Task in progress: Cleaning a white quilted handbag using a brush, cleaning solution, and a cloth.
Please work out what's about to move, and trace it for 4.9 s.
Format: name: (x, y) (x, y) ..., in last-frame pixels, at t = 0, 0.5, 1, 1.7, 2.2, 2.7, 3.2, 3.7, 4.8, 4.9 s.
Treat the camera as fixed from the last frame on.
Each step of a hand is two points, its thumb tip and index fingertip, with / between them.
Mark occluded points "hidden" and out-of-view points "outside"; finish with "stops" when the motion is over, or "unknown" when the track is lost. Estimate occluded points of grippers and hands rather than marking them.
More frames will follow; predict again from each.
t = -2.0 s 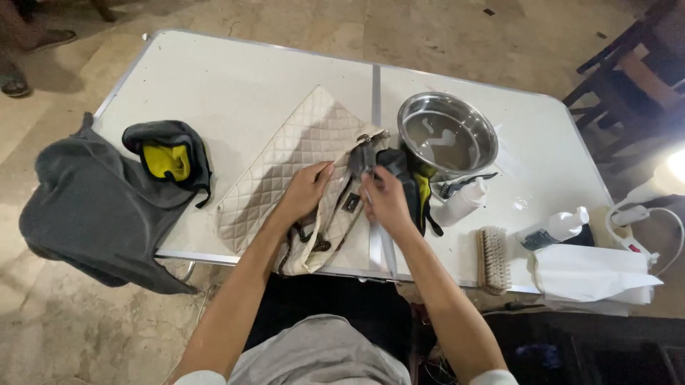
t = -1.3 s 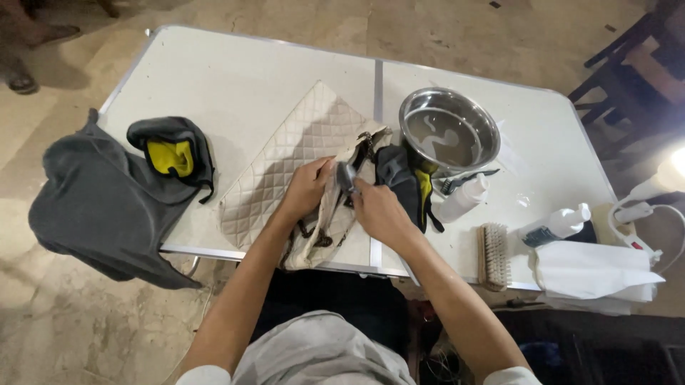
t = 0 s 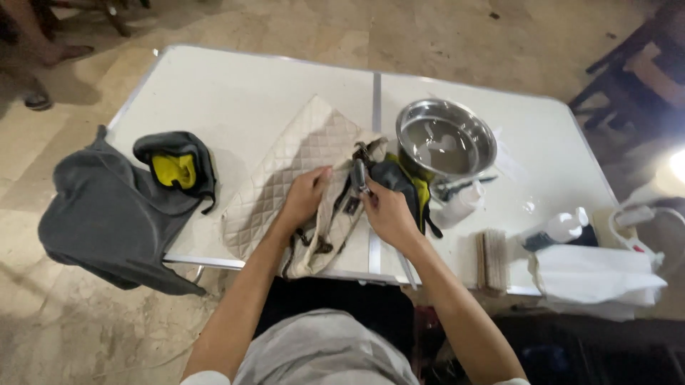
gray long-handled brush: (382, 216) (480, 247) (468, 219) stops
gray and yellow cloth: (405, 192) (405, 192) (394, 185) (356, 187) (359, 182) (360, 181) (356, 186) (354, 186) (344, 201) (349, 189)
right hand: (364, 195)/(361, 178) (478, 229)/(487, 217) (388, 203)/(405, 175) (343, 177)/(351, 176) (350, 182)/(348, 169) (348, 187)/(347, 175) (343, 189)/(344, 184) (347, 185)/(347, 181) (336, 199)/(336, 200) (344, 184)/(341, 184)

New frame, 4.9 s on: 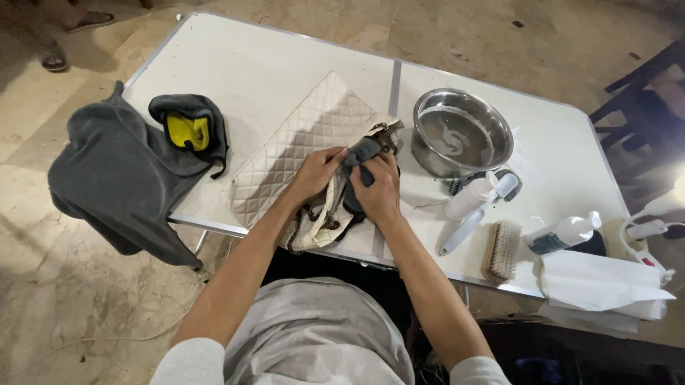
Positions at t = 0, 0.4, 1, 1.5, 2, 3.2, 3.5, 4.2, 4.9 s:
gray and yellow cloth: (362, 171) (363, 172) (373, 162) (356, 185) (357, 181) (355, 175) (348, 185) (352, 186) (354, 190)
right hand: (357, 166)/(353, 166) (359, 167)/(356, 169) (369, 154)/(374, 138) (344, 182)/(344, 185) (350, 173)/(349, 177) (354, 168)/(351, 176) (347, 175)/(346, 185) (348, 173)/(346, 184) (366, 167)/(361, 177)

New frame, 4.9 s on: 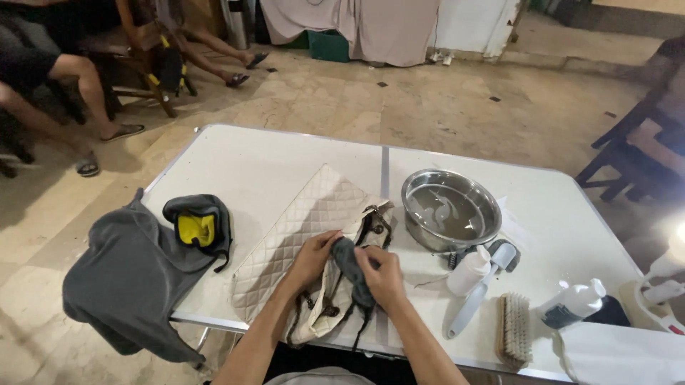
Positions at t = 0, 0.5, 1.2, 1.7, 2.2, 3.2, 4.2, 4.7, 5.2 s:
gray and yellow cloth: (352, 269) (370, 262) (374, 252) (363, 259) (372, 242) (368, 256) (371, 254) (379, 242) (382, 246)
right hand: (361, 247)/(358, 256) (343, 263)/(341, 259) (351, 252)/(348, 243) (340, 268)/(339, 259) (367, 227)/(367, 219) (338, 266)/(338, 260) (346, 255)/(348, 252) (374, 234)/(370, 223) (371, 241)/(360, 236)

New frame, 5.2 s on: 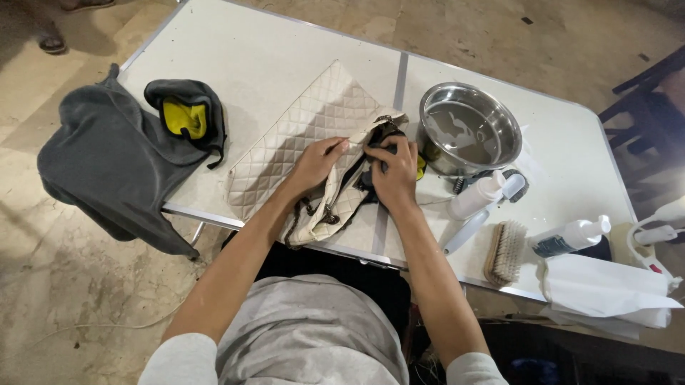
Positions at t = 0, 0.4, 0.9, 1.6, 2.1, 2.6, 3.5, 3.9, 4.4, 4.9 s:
gray and yellow cloth: (390, 163) (384, 169) (383, 169) (379, 172) (386, 168) (395, 178) (399, 173) (399, 169) (403, 176) (403, 176)
small white pump bottle: (476, 195) (476, 195) (476, 195) (476, 195) (476, 195) (476, 195) (476, 195) (476, 195) (477, 192) (379, 159)
left hand: (348, 142)/(352, 140) (347, 143)/(354, 142) (349, 140)/(353, 141) (349, 144)/(354, 143) (348, 140)/(353, 139) (378, 149)/(375, 122) (366, 148)/(378, 117) (361, 148)/(386, 137) (361, 151)/(386, 128) (362, 148)/(380, 127)
right hand: (379, 156)/(368, 149) (358, 172)/(346, 175) (368, 156)/(360, 143) (348, 172)/(342, 166) (365, 150)/(361, 144) (376, 151)/(378, 147) (384, 147)/(398, 128) (385, 149)/(398, 130) (456, 191)/(509, 174) (362, 158)/(376, 119)

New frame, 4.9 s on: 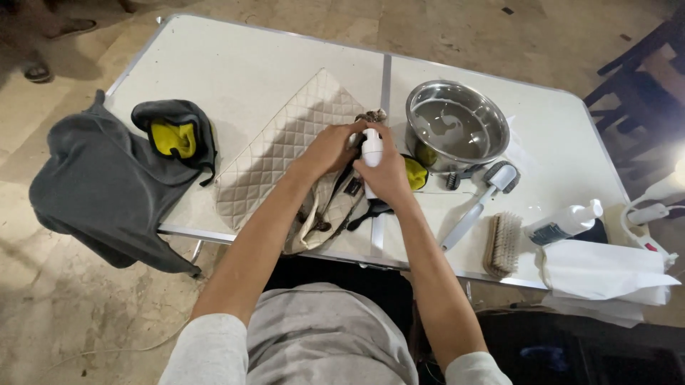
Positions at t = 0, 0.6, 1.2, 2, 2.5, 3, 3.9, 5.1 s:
gray long-handled brush: (479, 205) (479, 205) (479, 205) (497, 206) (380, 192) (377, 175) (373, 179) (377, 166)
small white pump bottle: (372, 160) (371, 151) (446, 171) (460, 191) stops
left hand: (355, 151)/(371, 128) (353, 152)/(367, 129) (358, 151)/(368, 121) (360, 156)/(367, 123) (355, 155)/(365, 124) (353, 156)/(364, 122) (356, 155)/(364, 113) (352, 154)/(354, 114)
right hand: (355, 161)/(366, 121) (358, 157)/(370, 131) (423, 166)/(468, 140) (486, 212)/(507, 197) (386, 198)/(377, 186) (372, 185)/(375, 170) (375, 199)/(375, 189) (369, 164)/(378, 158)

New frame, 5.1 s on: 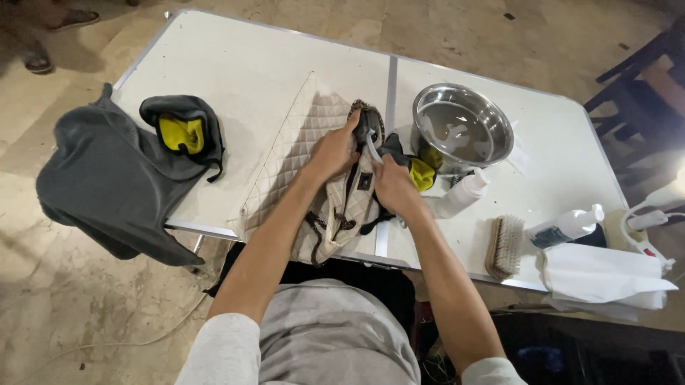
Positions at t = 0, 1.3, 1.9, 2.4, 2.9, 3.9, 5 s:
gray long-handled brush: (380, 167) (376, 177) (376, 168) (376, 178) (470, 209) (473, 214) (473, 214)
gray and yellow cloth: (406, 168) (406, 168) (406, 168) (406, 168) (406, 168) (397, 173) (381, 162)
left hand: (356, 155)/(358, 115) (357, 156)/(356, 113) (358, 158)/(356, 117) (357, 157)/(353, 113) (356, 160)/(346, 113) (356, 156)/(352, 114) (340, 152)/(353, 113)
right hand: (372, 165)/(381, 160) (371, 187)/(379, 183) (370, 171)/(381, 175) (366, 187)/(373, 188) (474, 226)/(459, 213) (389, 160)/(391, 159) (343, 138)/(350, 131)

